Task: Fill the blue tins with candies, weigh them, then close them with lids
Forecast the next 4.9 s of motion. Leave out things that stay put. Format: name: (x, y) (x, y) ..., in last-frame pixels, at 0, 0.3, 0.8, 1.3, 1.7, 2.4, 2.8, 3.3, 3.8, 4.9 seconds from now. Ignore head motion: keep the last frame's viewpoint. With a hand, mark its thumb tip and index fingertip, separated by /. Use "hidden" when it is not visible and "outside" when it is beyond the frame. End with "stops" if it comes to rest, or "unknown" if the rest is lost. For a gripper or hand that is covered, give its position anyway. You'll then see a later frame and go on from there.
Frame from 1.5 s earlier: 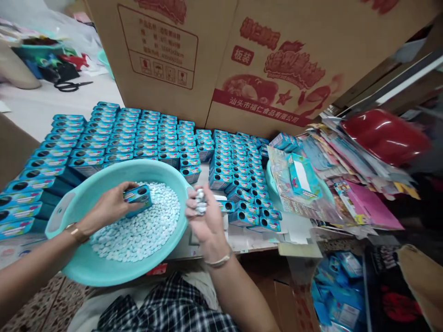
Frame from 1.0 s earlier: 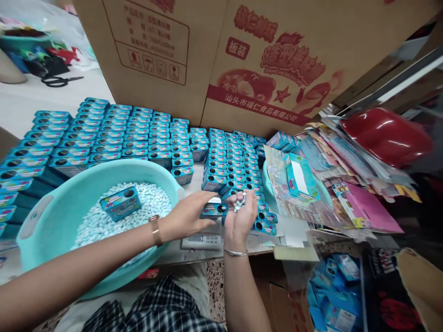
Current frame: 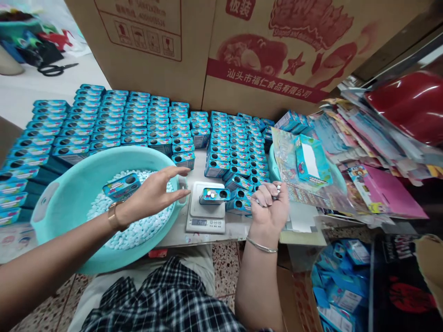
blue candy tin: (215, 196) (215, 196) (219, 195) (215, 194) (215, 196) (216, 195) (219, 195) (219, 194) (205, 182) (204, 148)
handful of pale candies: (274, 192) (266, 188) (257, 186) (245, 183) (287, 193) (282, 198) (276, 196) (276, 198) (279, 201) (270, 200)
left hand: (191, 191)/(191, 172) (198, 196)/(202, 184) (220, 195)/(218, 196) (212, 185)/(215, 183) (195, 182)/(197, 177) (209, 194)/(214, 190) (215, 198)/(217, 194) (226, 204)/(229, 189) (211, 169)/(212, 163) (179, 127)/(174, 114)
right hand: (284, 181)/(281, 188) (274, 177)/(270, 185) (267, 174)/(261, 184) (256, 169)/(249, 177) (294, 184)/(292, 191) (288, 189)/(286, 196) (283, 187)/(281, 194) (281, 187)/(281, 194) (284, 190)/(284, 197) (275, 190)/(275, 196)

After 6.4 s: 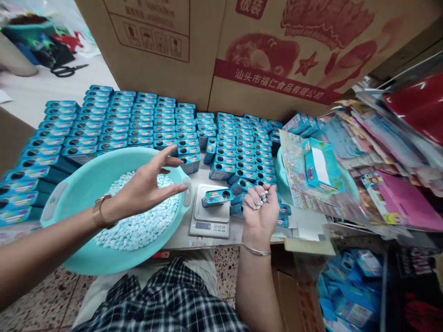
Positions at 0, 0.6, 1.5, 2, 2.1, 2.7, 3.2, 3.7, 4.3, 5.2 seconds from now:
handful of pale candies: (262, 197) (241, 189) hidden hidden hidden hidden hidden hidden hidden hidden
left hand: (186, 188)/(181, 147) (221, 207)/(226, 184) (197, 188)/(200, 168) (215, 195)/(229, 188) (217, 195)/(229, 191) (220, 185)/(226, 180) (200, 186)/(205, 180) (218, 195)/(229, 182) (218, 207)/(231, 194) (128, 203)/(131, 182)
right hand: (274, 182)/(268, 190) (259, 171)/(249, 179) (290, 188)/(289, 196) (284, 190)/(281, 198) (278, 186)/(274, 194) (259, 180)/(247, 185) (274, 185)/(272, 193) (290, 202)/(291, 210) (261, 179)/(254, 182) (178, 205)/(173, 201)

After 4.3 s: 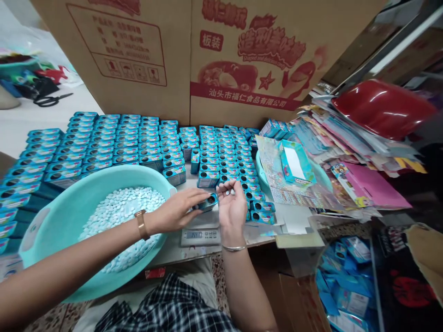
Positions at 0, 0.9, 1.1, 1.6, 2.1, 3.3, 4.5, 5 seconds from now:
handful of pale candies: hidden hidden hidden hidden hidden (223, 192) (267, 209) (252, 201)
left hand: (202, 211)/(213, 198) (114, 220)/(117, 199) (101, 227)/(101, 211) (99, 223)/(98, 206) (98, 222)/(97, 206) (210, 210)/(213, 191) (178, 204)/(184, 192) (196, 206)/(202, 203)
right hand: (238, 180)/(232, 184) (161, 213)/(157, 211) (112, 257)/(123, 235) (107, 242)/(115, 237) (103, 228)/(102, 230) (238, 176)/(228, 185) (272, 195)/(273, 205) (259, 186)/(256, 198)

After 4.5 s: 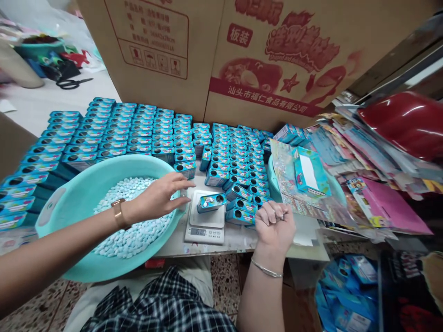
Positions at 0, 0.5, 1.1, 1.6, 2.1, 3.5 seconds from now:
blue candy tin: (211, 202) (213, 202) (219, 199) (216, 201) (213, 203) (223, 199)
handful of pale candies: (279, 216) (265, 205) (259, 208) (247, 214) (273, 227) (256, 211)
left hand: (190, 199)/(196, 187) (206, 203)/(212, 201) (214, 200)/(210, 205) (252, 204)/(243, 205) (203, 189)/(210, 180) (217, 205)/(220, 192)
right hand: (286, 202)/(286, 213) (274, 191)/(269, 203) (268, 196)/(264, 207) (250, 200)/(254, 204) (279, 215)/(282, 222) (264, 199)/(264, 201)

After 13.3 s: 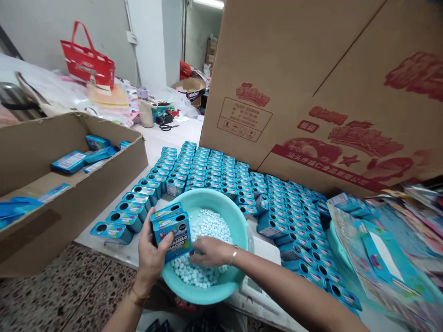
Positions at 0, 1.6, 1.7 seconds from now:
pair of blue tins: (172, 232) (200, 230) (199, 219)
handful of pale candies: hidden (211, 221) (209, 208)
left hand: (173, 228)/(153, 209) (197, 240)/(205, 215) (203, 230)/(199, 204)
right hand: (189, 264)/(191, 253) (217, 210)/(213, 209) (217, 196)/(214, 195)

